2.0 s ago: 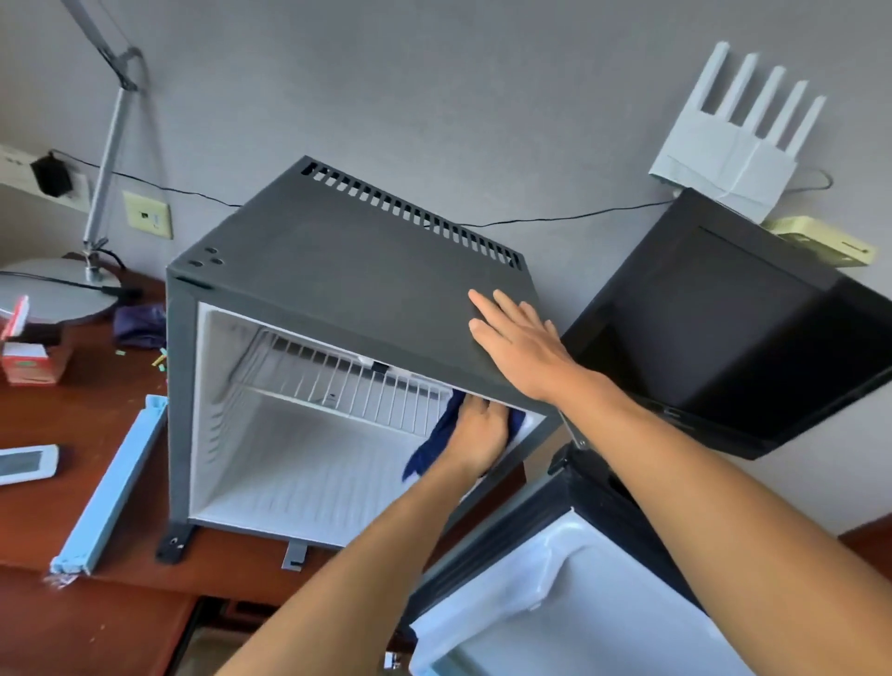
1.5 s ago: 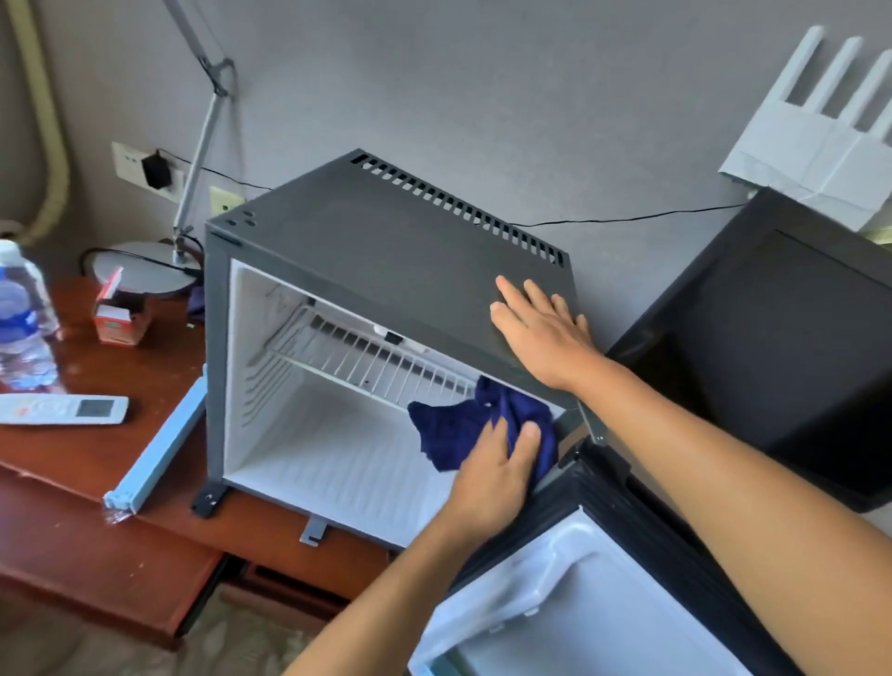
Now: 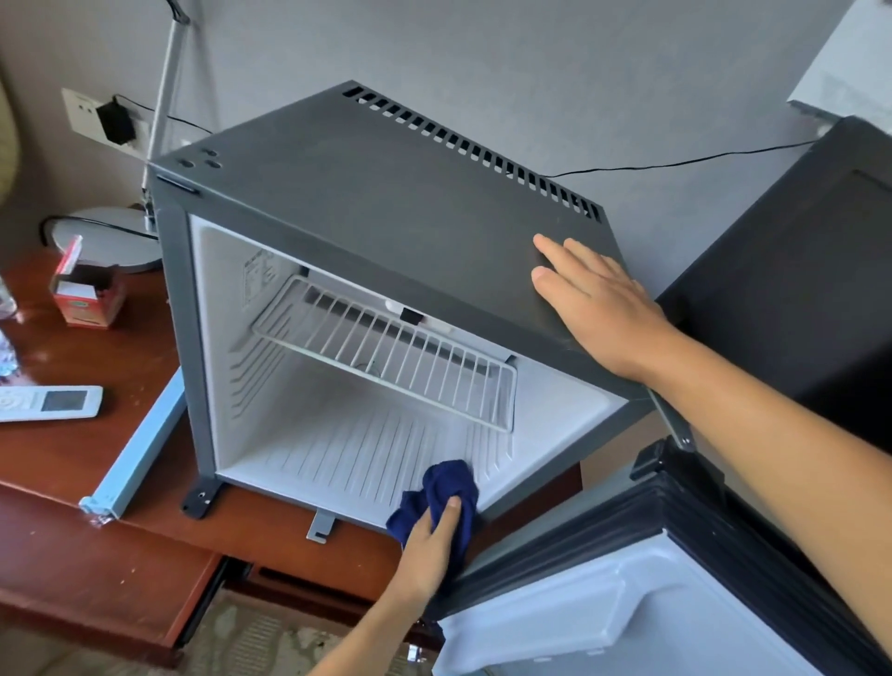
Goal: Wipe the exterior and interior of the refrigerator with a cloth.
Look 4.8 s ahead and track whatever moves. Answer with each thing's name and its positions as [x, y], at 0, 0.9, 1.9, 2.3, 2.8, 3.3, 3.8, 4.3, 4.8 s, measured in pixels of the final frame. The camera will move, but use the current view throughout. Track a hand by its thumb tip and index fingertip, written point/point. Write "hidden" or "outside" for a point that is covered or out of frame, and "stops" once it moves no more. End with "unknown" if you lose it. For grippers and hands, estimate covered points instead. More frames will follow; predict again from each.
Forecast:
dark blue cloth: [439, 499] [479, 460] [390, 424] [333, 374] [409, 384] [364, 402] [313, 460] [325, 474] [362, 443]
left hand: [462, 496]/[464, 516] [491, 462]/[490, 461] [396, 433]/[401, 416] [339, 362]/[327, 374] [441, 416]/[438, 393] [360, 444]/[356, 418] [289, 542]/[312, 482] [288, 482]/[310, 470] [328, 453]/[332, 414]
right hand: [539, 266]/[537, 232] [538, 266]/[540, 234] [578, 282]/[571, 269] [579, 281]/[566, 268] [580, 281]/[566, 265] [579, 280]/[566, 267] [355, 481]/[353, 438] [281, 503]/[327, 437] [388, 457]/[386, 427]

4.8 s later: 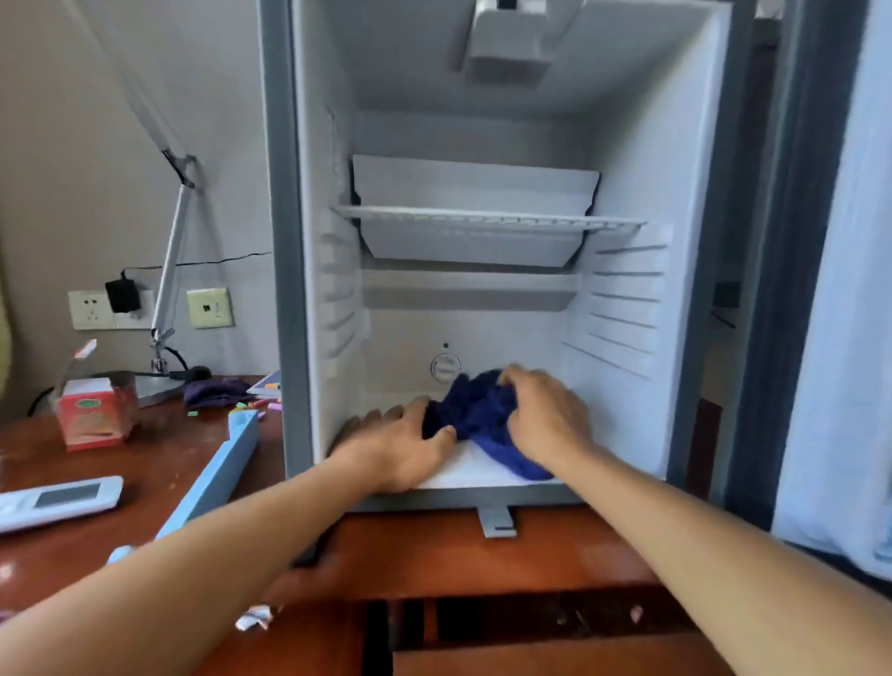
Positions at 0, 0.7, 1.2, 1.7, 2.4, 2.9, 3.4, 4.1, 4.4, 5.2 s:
dark blue cloth: [485, 415] [457, 305] [536, 363] [531, 392] [510, 399] [552, 140] [521, 151] [507, 169] [445, 151] [447, 160]
left hand: [454, 424]/[431, 406] [470, 441]/[449, 412] [451, 429]/[434, 414] [476, 149]/[453, 132] [434, 194]/[429, 166] [455, 177]/[434, 161] [438, 167]/[415, 194] [486, 213]/[409, 245] [463, 221]/[416, 228] [479, 212]/[411, 190]
right hand: [527, 407]/[503, 380] [393, 323]/[398, 283] [518, 324]/[507, 267] [489, 409]/[506, 362] [527, 421]/[527, 377] [587, 136]/[614, 112] [426, 153]/[449, 159] [439, 161]/[469, 150] [355, 139]/[353, 141] [377, 137]/[388, 124]

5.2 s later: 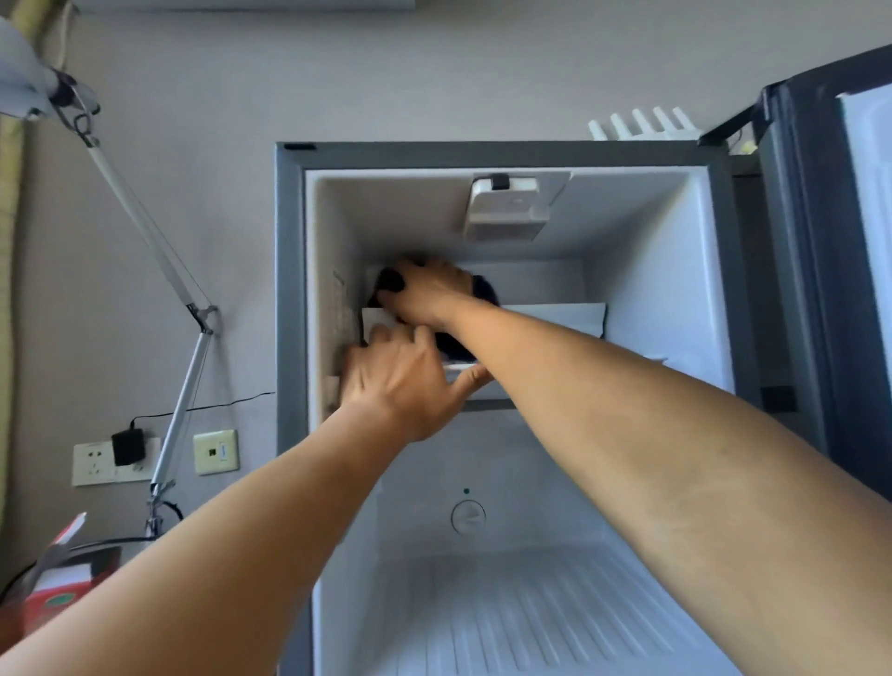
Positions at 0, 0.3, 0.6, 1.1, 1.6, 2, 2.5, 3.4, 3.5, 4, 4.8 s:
dark blue cloth: [453, 304] [440, 329] [431, 327] [488, 319] [427, 289] [395, 264] [415, 292] [555, 286] [554, 289] [717, 202] [547, 360]
left hand: [491, 362]/[419, 339] [500, 364]/[412, 325] [492, 365]/[418, 295] [498, 366]/[415, 375] [466, 429]/[434, 363] [466, 437]/[436, 361] [460, 439]/[437, 359] [458, 436]/[441, 359] [457, 434]/[440, 357] [457, 433]/[440, 356] [438, 435]/[425, 363]
right hand: [384, 290]/[395, 276] [418, 341]/[406, 320] [418, 321]/[431, 300] [498, 338]/[529, 292] [410, 263]/[429, 266] [387, 244]/[388, 236] [427, 275]/[428, 248] [515, 279]/[526, 252] [520, 272]/[532, 249] [641, 182]/[746, 122] [457, 355]/[484, 363]

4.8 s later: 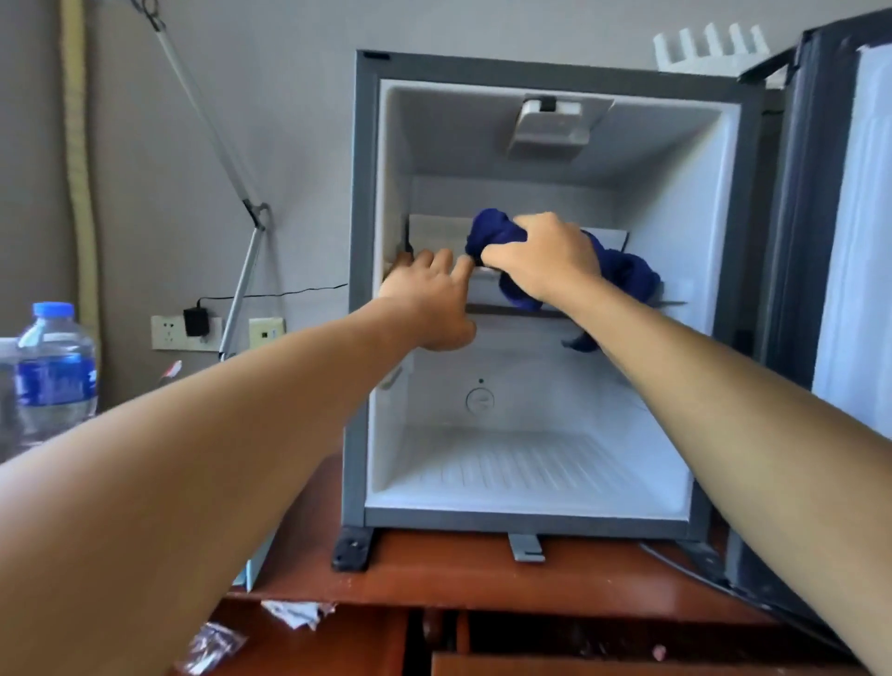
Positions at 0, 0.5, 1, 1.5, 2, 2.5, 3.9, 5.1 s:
dark blue cloth: [564, 268] [510, 484] [478, 429] [330, 78] [350, 311] [353, 483] [691, 23] [681, 139]
mini fridge door: [836, 307] [836, 307] [836, 307] [836, 307] [836, 307] [836, 307] [836, 307] outside
left hand: [467, 322]/[462, 265] [464, 475]/[441, 472] [460, 433]/[448, 419] [354, 115]/[369, 166] [320, 339]/[379, 329] [324, 462]/[385, 489] [480, 17]/[479, 32] [670, 105]/[692, 145]
right hand: [491, 256]/[512, 266] [458, 456]/[468, 447] [451, 426]/[455, 404] [338, 47]/outside [354, 292]/[344, 283] [329, 506]/[355, 506] [674, 38]/outside [798, 24]/[832, 71]

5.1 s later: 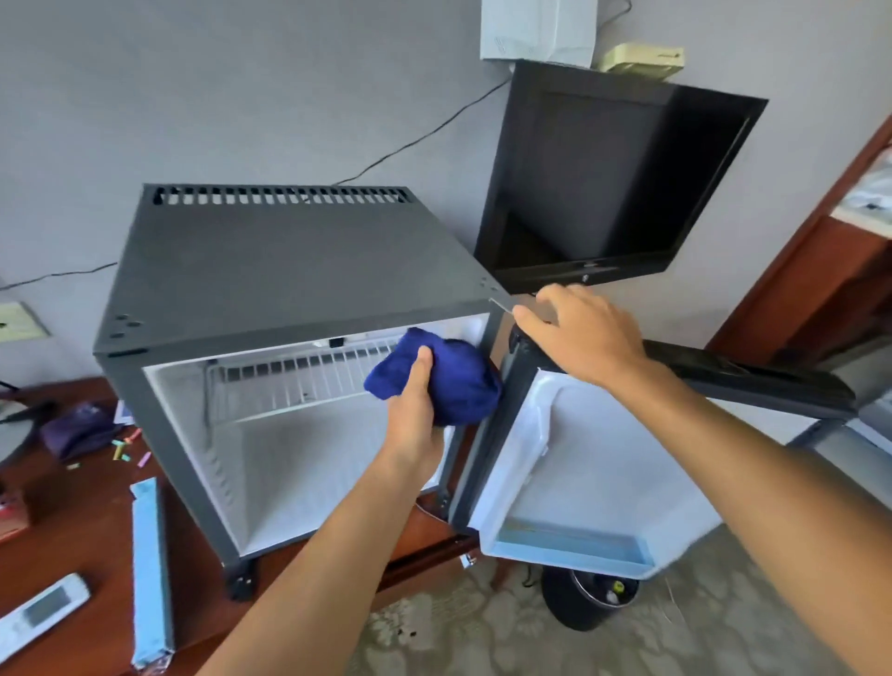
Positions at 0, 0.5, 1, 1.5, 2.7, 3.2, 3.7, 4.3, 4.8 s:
dark blue cloth: [439, 376] [470, 339] [438, 459] [432, 493] outside outside outside outside outside
mini fridge door: [627, 453] [619, 445] [609, 451] [618, 448] [550, 538] [395, 581] [354, 516] [353, 464] [351, 452]
left hand: [434, 349]/[449, 359] [496, 331]/[483, 335] [456, 461]/[419, 465] [450, 497]/[425, 496] outside outside outside outside outside
right hand: [523, 306]/[541, 314] [521, 305]/[543, 333] [527, 308]/[548, 346] [526, 309]/[536, 330] [460, 394]/[535, 349] [327, 521]/[440, 406] [257, 455]/[326, 360] [240, 371]/[298, 316] [224, 349]/[289, 308]

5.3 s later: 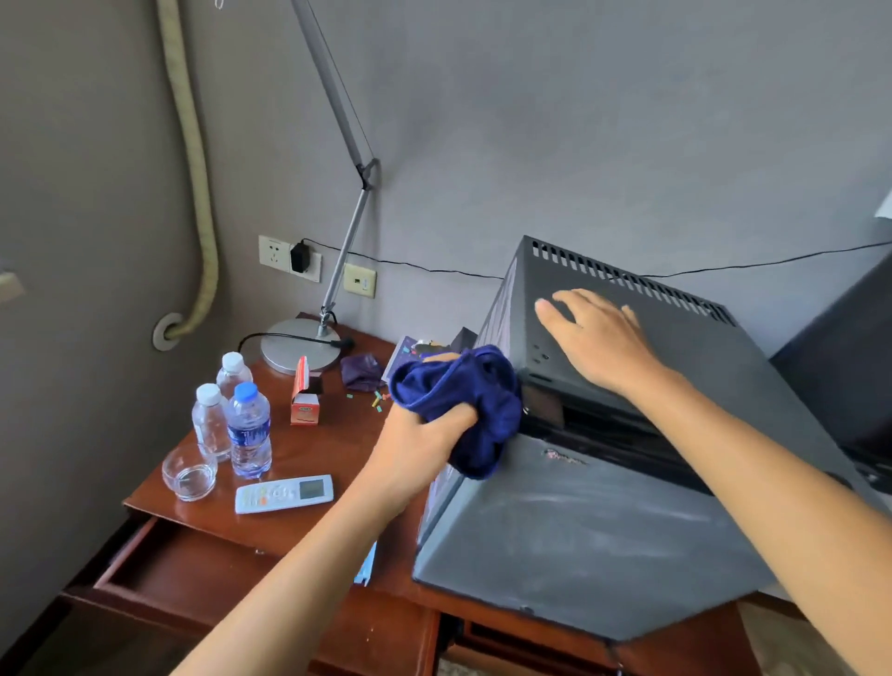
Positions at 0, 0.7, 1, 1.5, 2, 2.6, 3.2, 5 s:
dark blue cloth: [464, 401] [499, 321] [508, 243] [501, 322] [481, 399] [502, 245] [472, 407] [466, 407]
left hand: [464, 412]/[474, 393] [511, 303]/[507, 313] [517, 223]/[513, 248] [508, 301]/[500, 319] [490, 381]/[487, 390] [512, 229]/[505, 247] [485, 395]/[489, 402] [479, 388]/[478, 397]
right hand: [542, 301]/[554, 297] [539, 316]/[531, 293] [537, 313]/[528, 289] [537, 313]/[530, 290] [539, 273]/[531, 280] [528, 263]/[533, 249] [528, 269]/[534, 248] [516, 260]/[530, 247]

